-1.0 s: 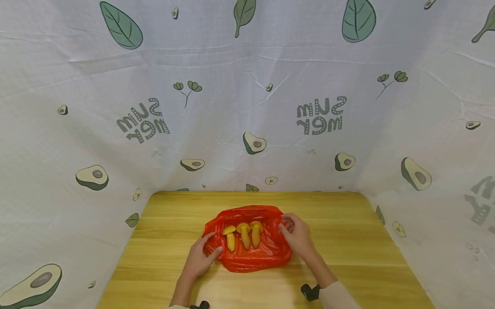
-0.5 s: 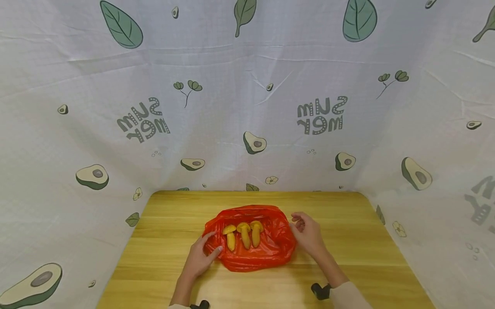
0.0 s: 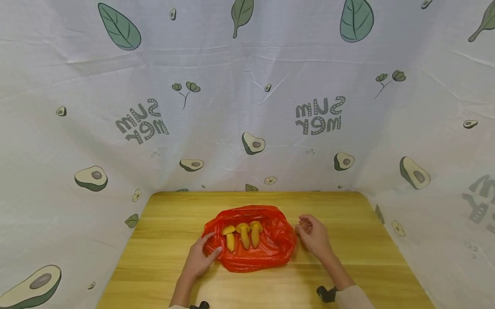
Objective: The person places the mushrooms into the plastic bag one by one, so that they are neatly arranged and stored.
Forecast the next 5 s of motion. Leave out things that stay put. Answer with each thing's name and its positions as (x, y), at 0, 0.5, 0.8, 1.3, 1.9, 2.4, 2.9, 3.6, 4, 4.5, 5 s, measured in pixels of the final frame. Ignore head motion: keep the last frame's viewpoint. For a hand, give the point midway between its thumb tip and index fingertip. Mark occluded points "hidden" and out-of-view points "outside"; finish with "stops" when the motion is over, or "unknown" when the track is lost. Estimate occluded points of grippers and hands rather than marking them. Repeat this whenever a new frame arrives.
yellow mushroom: hidden (303, 235) (303, 235) (303, 235) (303, 234) (302, 234) (304, 233) (304, 227) (302, 223) (292, 219) (276, 217)
right hand: (307, 224) (312, 229) (315, 232) (315, 236) (313, 238) (312, 239) (314, 239) (314, 233) (311, 229) (301, 225) (286, 224)

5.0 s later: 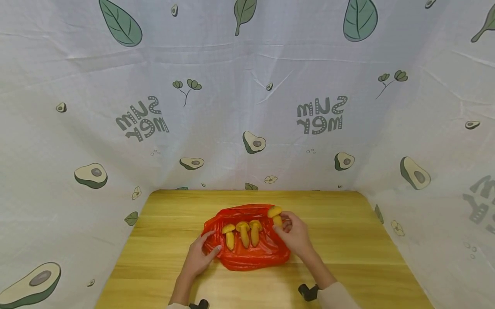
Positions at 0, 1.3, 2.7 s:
yellow mushroom: (276, 216) (269, 225) (270, 230)
right hand: (286, 223) (278, 231) (284, 232)

